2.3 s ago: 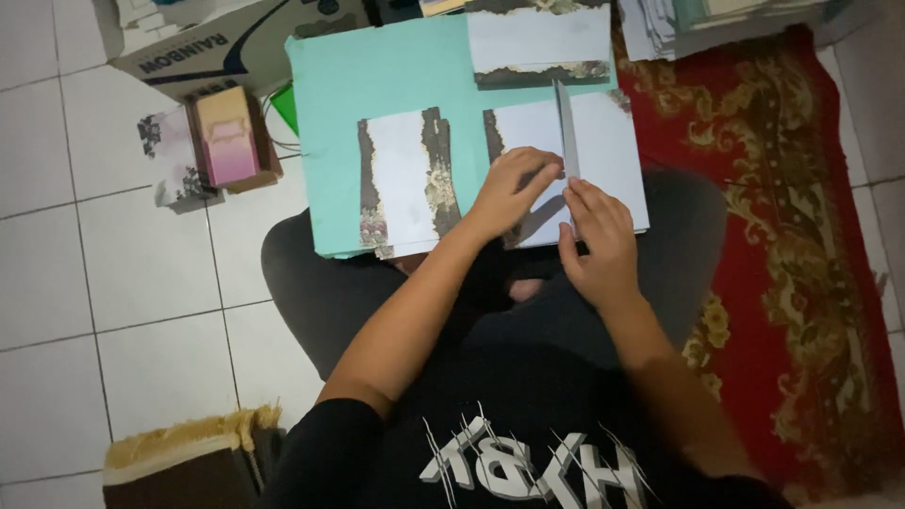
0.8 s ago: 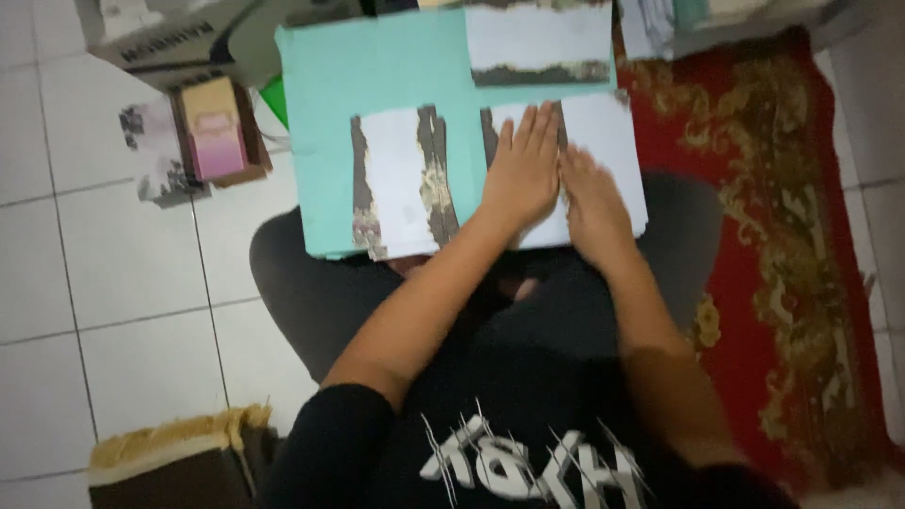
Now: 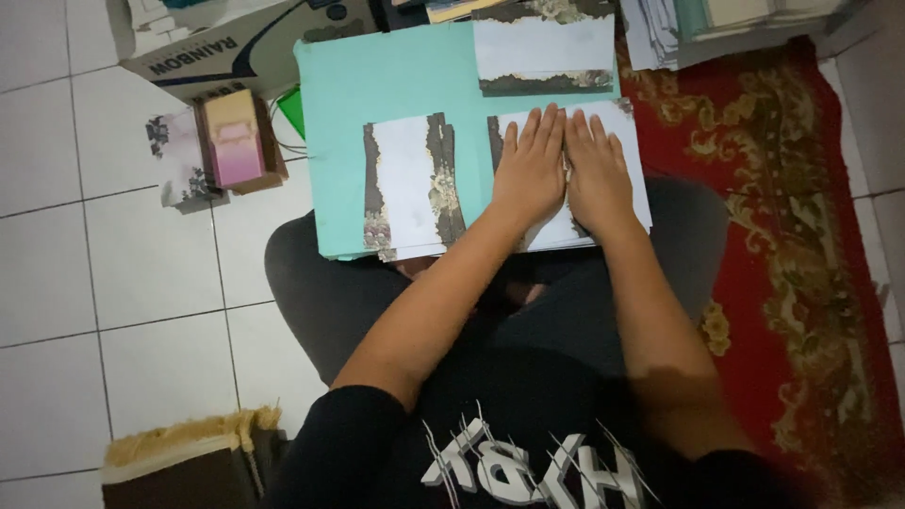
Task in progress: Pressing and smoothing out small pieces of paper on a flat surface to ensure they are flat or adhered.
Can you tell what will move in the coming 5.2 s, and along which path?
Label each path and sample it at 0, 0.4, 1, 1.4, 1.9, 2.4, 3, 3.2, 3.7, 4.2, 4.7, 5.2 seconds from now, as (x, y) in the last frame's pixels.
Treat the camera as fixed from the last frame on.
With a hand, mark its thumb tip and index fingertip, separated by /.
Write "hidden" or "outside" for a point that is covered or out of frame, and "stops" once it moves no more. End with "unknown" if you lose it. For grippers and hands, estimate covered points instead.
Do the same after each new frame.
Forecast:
white folding card with dark floral borders: (534, 178) (527, 172) (536, 174) (535, 178) (535, 176) (538, 174) (534, 178) (531, 183) (537, 175) (533, 174) (538, 169) (441, 159)
left hand: (558, 156)/(562, 114) (560, 164)/(567, 121) (559, 158)/(564, 113) (557, 158)/(561, 112) (560, 155)/(562, 110) (566, 153)/(565, 111) (558, 168)/(558, 126) (555, 168)/(554, 126) (560, 168)/(559, 126) (560, 267)/(575, 204) (574, 260)/(589, 198) (476, 240)/(490, 215)
right hand: (578, 164)/(569, 119) (577, 188)/(570, 143) (578, 165)/(568, 117) (584, 224)/(575, 181) (581, 189)/(576, 143) (580, 155)/(572, 111) (570, 162)/(566, 116) (571, 172)/(566, 130) (575, 153)/(569, 105) (589, 212)/(588, 177) (608, 212)/(607, 177) (598, 210)/(601, 185)

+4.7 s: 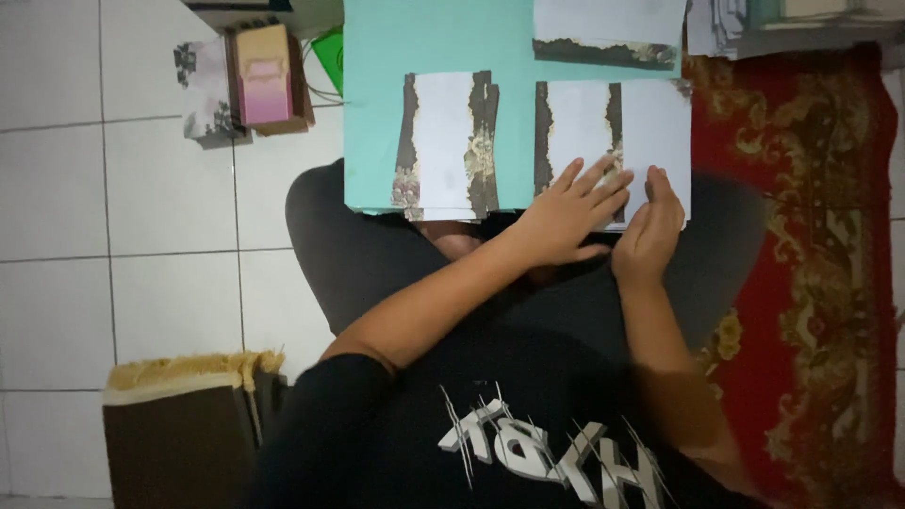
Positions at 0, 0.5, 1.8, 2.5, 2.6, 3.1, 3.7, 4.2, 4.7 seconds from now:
white folding card with dark floral borders: (578, 153) (484, 129) (453, 146) stops
white folding card with dark floral borders: (651, 139) (651, 139) (595, 157) (612, 149) (617, 147) (595, 150) (587, 150) (584, 149) (579, 151)
left hand: (602, 251)/(629, 188) (509, 217)/(529, 192) (596, 169)/(603, 150) (581, 158)/(592, 130) (574, 160)/(580, 110) (592, 179)/(606, 140) (612, 158)/(620, 112) (609, 138)/(609, 88) (609, 139)/(610, 88)
right hand: (647, 204)/(651, 169) (636, 202)/(643, 176) (587, 227)/(600, 187) (601, 234)/(655, 205) (608, 214)/(602, 177) (612, 219)/(620, 187) (626, 192)/(621, 139) (624, 131)/(629, 83) (625, 184)/(628, 134)

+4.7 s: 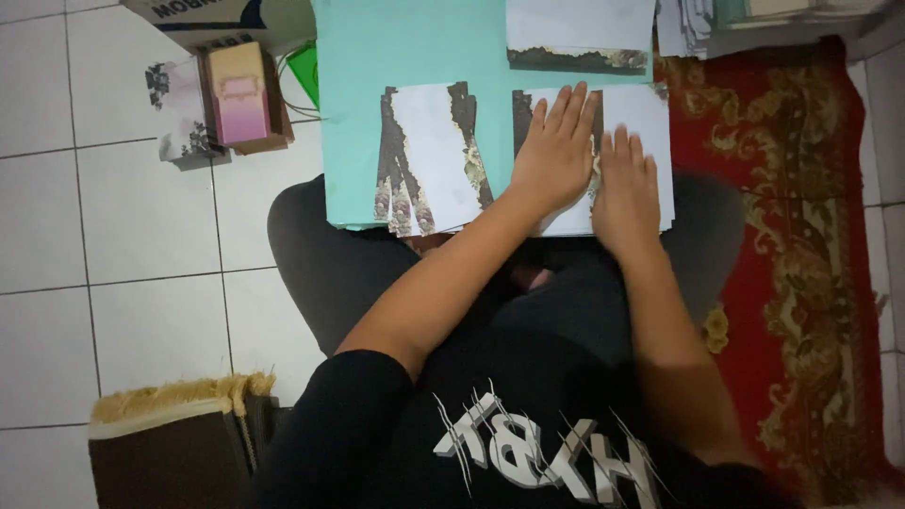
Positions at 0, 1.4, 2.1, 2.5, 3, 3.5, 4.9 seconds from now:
right hand: (609, 187)/(608, 138) (609, 145)/(598, 98) (600, 126)/(605, 87) (609, 213)/(610, 163) (611, 167)/(606, 121) (610, 133)/(607, 86) (614, 132)/(593, 89)

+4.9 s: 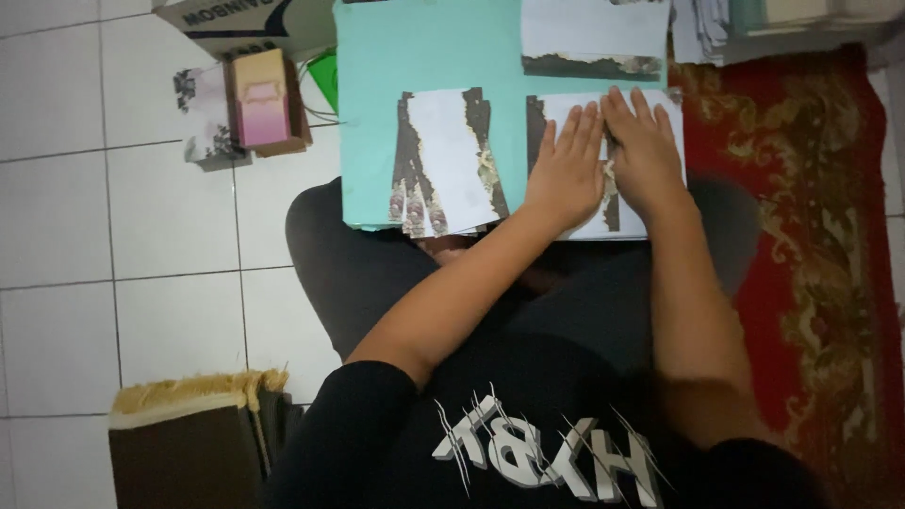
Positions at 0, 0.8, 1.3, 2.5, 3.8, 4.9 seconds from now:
left hand: (598, 163)/(599, 116) (607, 161)/(602, 114) (606, 167)/(611, 120) (610, 133)/(607, 86) (609, 159)/(613, 116) (610, 163)/(612, 114)
right hand: (625, 140)/(604, 97) (617, 156)/(618, 108) (616, 165)/(622, 111) (611, 202)/(621, 163) (621, 162)/(625, 120) (617, 180)/(622, 138)

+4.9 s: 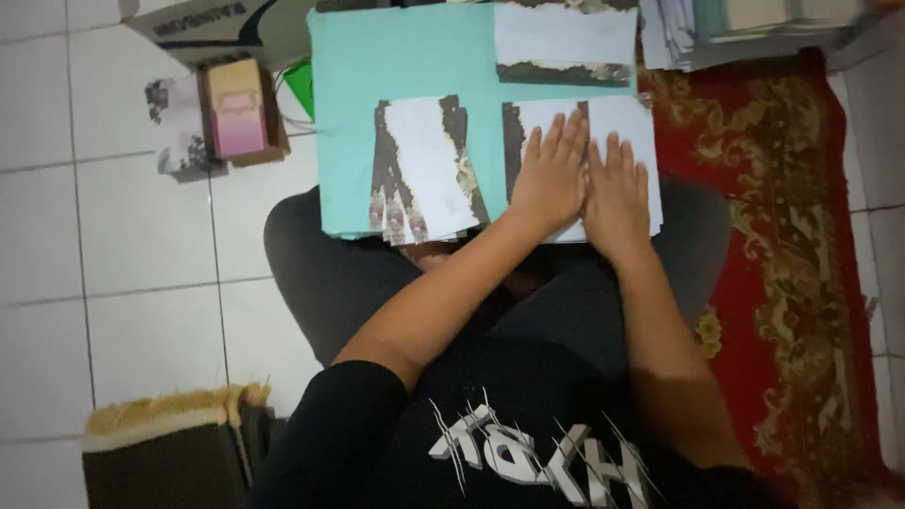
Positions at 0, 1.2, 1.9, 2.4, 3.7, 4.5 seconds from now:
left hand: (584, 169)/(584, 123) (575, 157)/(577, 111) (590, 146)/(591, 104) (586, 170)/(589, 127) (585, 172)/(580, 124) (590, 178)/(592, 132)
right hand: (592, 185)/(595, 145) (590, 209)/(589, 168) (599, 200)/(601, 165) (596, 161)/(595, 124) (594, 163)/(595, 119) (605, 153)/(603, 115)

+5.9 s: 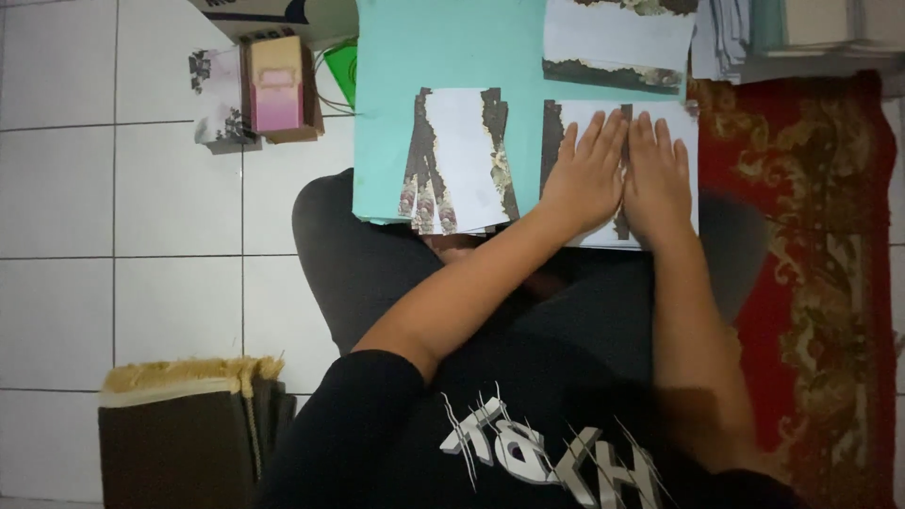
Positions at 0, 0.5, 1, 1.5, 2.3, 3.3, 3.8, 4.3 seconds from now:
left hand: (616, 168)/(624, 124) (619, 179)/(628, 133) (625, 145)/(627, 95) (629, 170)/(624, 116) (626, 153)/(631, 107) (613, 178)/(619, 128) stops
right hand: (633, 166)/(633, 122) (632, 178)/(639, 138) (625, 207)/(634, 165) (634, 189)/(642, 149) (634, 217)/(635, 176) (629, 146)/(628, 109) (632, 205)/(633, 160) (634, 194)/(635, 153)

